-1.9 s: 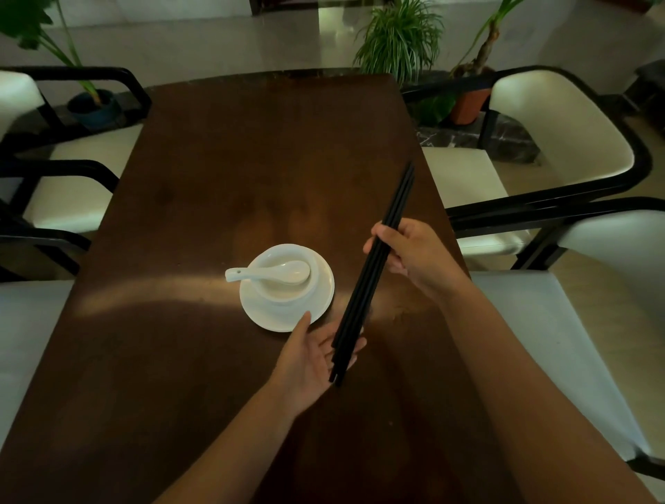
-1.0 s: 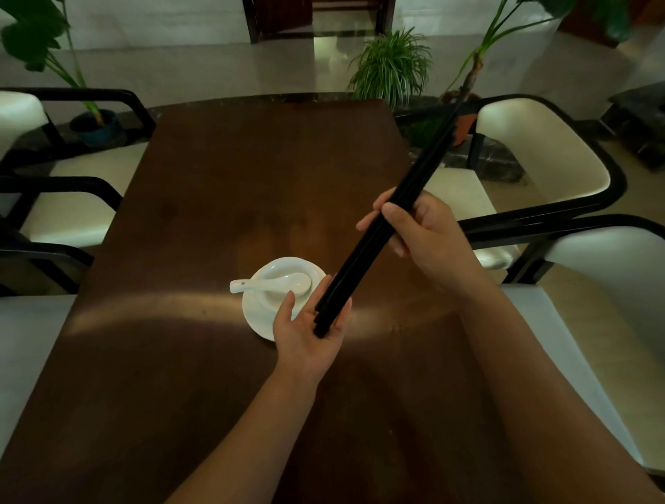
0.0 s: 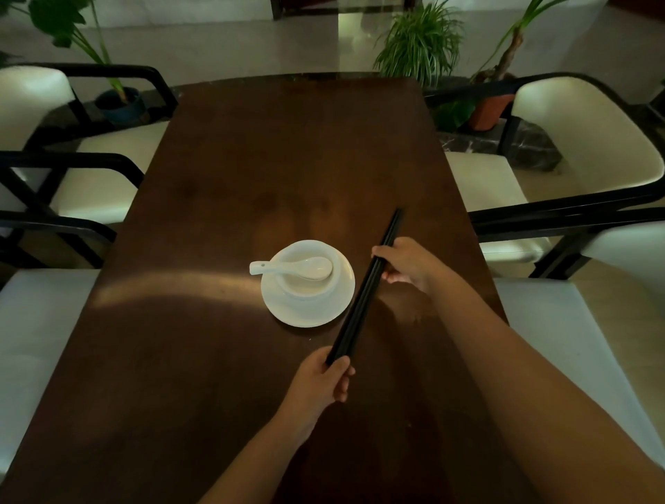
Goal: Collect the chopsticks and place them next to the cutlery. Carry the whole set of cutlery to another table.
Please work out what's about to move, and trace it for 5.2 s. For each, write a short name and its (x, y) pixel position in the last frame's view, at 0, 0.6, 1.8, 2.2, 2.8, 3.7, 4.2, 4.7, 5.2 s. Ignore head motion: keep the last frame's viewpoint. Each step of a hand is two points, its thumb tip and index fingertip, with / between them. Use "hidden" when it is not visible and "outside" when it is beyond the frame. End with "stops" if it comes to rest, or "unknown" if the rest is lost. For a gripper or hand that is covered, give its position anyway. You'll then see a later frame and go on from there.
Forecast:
bundle of black chopsticks: (369, 286) (333, 294) (333, 298) (338, 299) (383, 302) outside hidden hidden hidden
stack of white ceramic spoons: (294, 268) (294, 268) (295, 266) (298, 269) (333, 264) outside hidden hidden hidden
stack of small white bowls: (308, 270) (308, 270) (309, 269) (312, 270) (351, 268) outside hidden hidden hidden
white round plate: (308, 285) (308, 285) (308, 284) (310, 286) (345, 286) outside hidden hidden hidden
left hand: (346, 359)/(353, 355) (296, 345)/(312, 347) (275, 273)/(275, 270) (274, 283)/(274, 275) (297, 281)/(301, 268) outside unknown
right hand: (373, 248)/(375, 258) (341, 260)/(354, 272) (346, 294)/(348, 285) (350, 294)/(352, 286) (396, 294)/(398, 283) outside unknown

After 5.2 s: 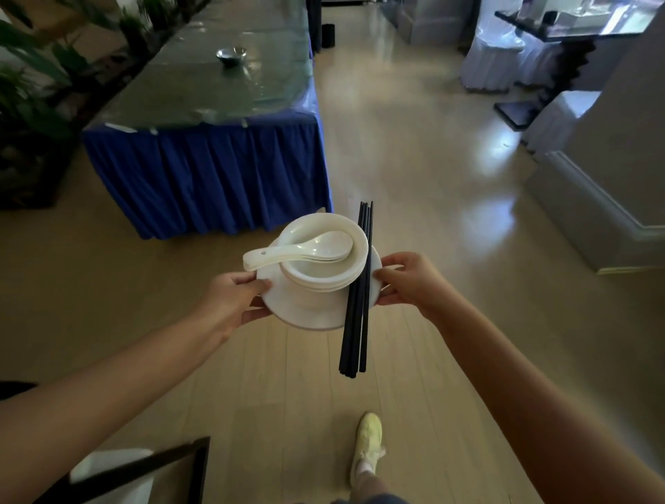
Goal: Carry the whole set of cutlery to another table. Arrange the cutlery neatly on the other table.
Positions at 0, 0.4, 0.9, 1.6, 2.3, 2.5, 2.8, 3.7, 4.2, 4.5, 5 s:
bundle of black chopsticks: (359, 289) (375, 190) (372, 122) (364, 67) (336, 40) (328, 39) (315, 40) (266, 69) (263, 77) stops
stack of white ceramic spoons: (302, 251) (337, 149) (343, 82) (347, 37) (323, 16) (317, 18) (307, 24) (258, 60) (255, 68) stops
stack of small white bowls: (323, 251) (352, 149) (354, 81) (354, 35) (327, 13) (321, 15) (310, 20) (258, 54) (255, 62) stops
white round plate: (319, 277) (347, 176) (351, 106) (351, 56) (327, 32) (321, 32) (311, 36) (261, 68) (258, 76) stops
left hand: (270, 281)/(273, 273) (312, 182)/(313, 178) (324, 106)/(324, 106) (335, 62)/(334, 61) (316, 36)/(316, 32) (315, 37)/(312, 35) (309, 40)/(306, 39) (260, 71)/(259, 66) (259, 81)/(257, 72) (258, 82)/(257, 81) (277, 72)/(279, 72)
right hand: (375, 274)/(371, 269) (387, 171)/(384, 169) (380, 99)/(378, 99) (372, 50)/(369, 52) (339, 28)/(336, 29) (330, 28)/(327, 29) (315, 31)/(311, 33) (264, 64)/(260, 66) (261, 73)/(258, 75) (260, 73)/(257, 75) (242, 73)/(248, 72)

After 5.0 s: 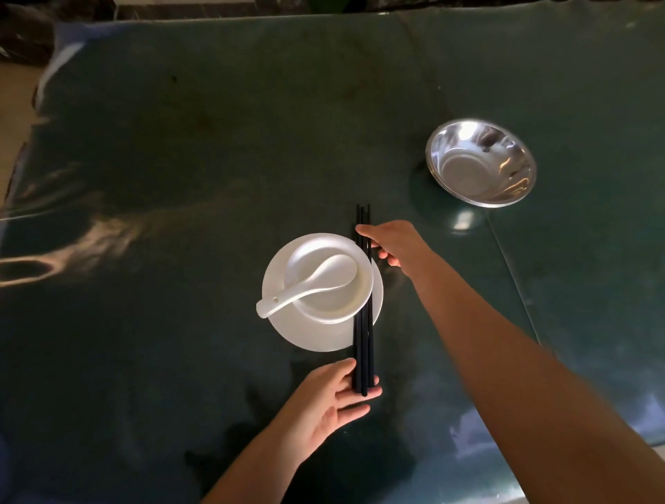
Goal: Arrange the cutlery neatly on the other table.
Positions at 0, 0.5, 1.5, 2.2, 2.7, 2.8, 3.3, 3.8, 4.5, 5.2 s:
bundle of black chopsticks: (364, 299) (380, 303) (139, 214) (124, 226) stops
stack of white ceramic spoons: (310, 285) (310, 285) (310, 285) (310, 285) (310, 285) (310, 285) (311, 285) (282, 246) (177, 211) (176, 204)
left hand: (353, 363)/(371, 369) (380, 371)/(395, 370) (135, 281)/(144, 276) (122, 278)/(107, 271) (111, 269)/(83, 251) (140, 265)/(130, 249) (272, 292)/(280, 297) (239, 269)/(250, 268) (168, 240)/(177, 233) (165, 236)/(151, 221)
right hand: (355, 229)/(370, 245) (370, 235)/(371, 244) (123, 148)/(134, 151) (124, 174)/(135, 169) (154, 150)/(152, 153) (191, 145)/(183, 148) (348, 254)/(338, 240) (314, 214)/(310, 214) (180, 173)/(181, 176) (200, 153)/(201, 149)

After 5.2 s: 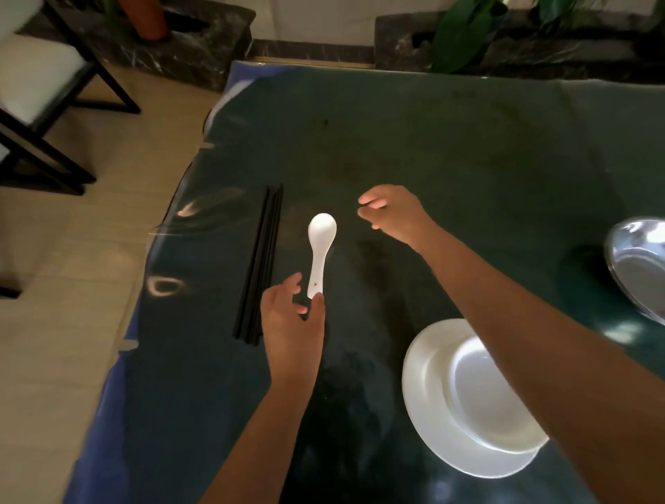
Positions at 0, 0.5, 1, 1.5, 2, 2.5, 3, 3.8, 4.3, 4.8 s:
stack of small white bowls: (499, 395) (501, 394) (452, 319) (390, 258) stops
white round plate: (475, 399) (475, 399) (475, 399) (475, 399) (475, 399) (468, 393) (467, 391) (502, 268) (502, 269) (506, 264)
left hand: (317, 292)/(305, 272) (453, 362)/(457, 356) (409, 299)/(414, 301) (353, 246)/(358, 246) (355, 268)/(359, 255) (417, 397)/(412, 351) (403, 400)/(413, 367) (455, 271)/(453, 247) (460, 271)/(464, 268) (463, 268)/(468, 262)
right hand: (359, 209)/(358, 204) (525, 361)/(508, 347) (487, 303)/(472, 298) (424, 241)/(413, 235) (467, 262)/(456, 257) (530, 421)/(529, 373) (526, 415)/(525, 377) (553, 280)/(548, 255) (552, 286)/(543, 276) (553, 278)/(546, 271)

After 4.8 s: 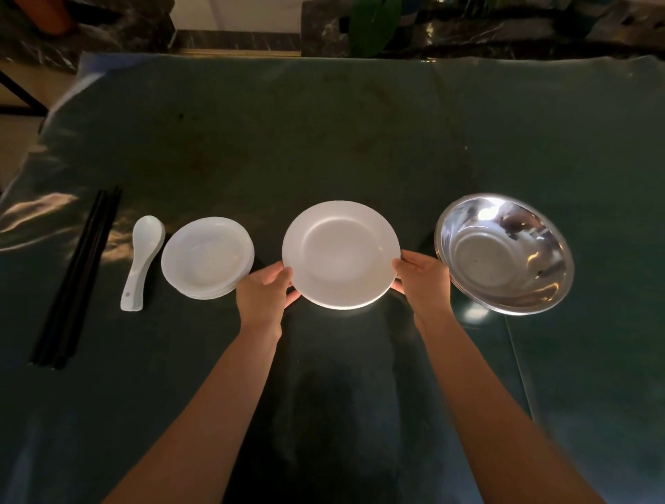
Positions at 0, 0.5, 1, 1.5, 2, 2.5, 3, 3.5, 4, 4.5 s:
stack of white ceramic spoons: (141, 262) (141, 262) (141, 262) (141, 262) (141, 262) (146, 260) (144, 249) (140, 254) stops
stack of small white bowls: (208, 258) (208, 258) (208, 258) (209, 242) (197, 242) stops
left hand: (294, 264)/(295, 257) (211, 307)/(210, 292) (186, 306)/(177, 255) (187, 283)/(184, 246) (145, 345)/(137, 286) (136, 325)/(143, 298) (138, 304)/(144, 281) (67, 371)/(91, 329) (65, 349)/(85, 316) (54, 350)/(79, 312)
right hand: (393, 265)/(383, 259) (313, 273)/(318, 239) (233, 255)/(239, 220) (242, 239)/(246, 207) (161, 203)/(163, 183) (158, 214)/(148, 217) (155, 209)/(153, 209) (99, 206)/(114, 190) (86, 211)/(106, 196) (97, 216)/(106, 179)

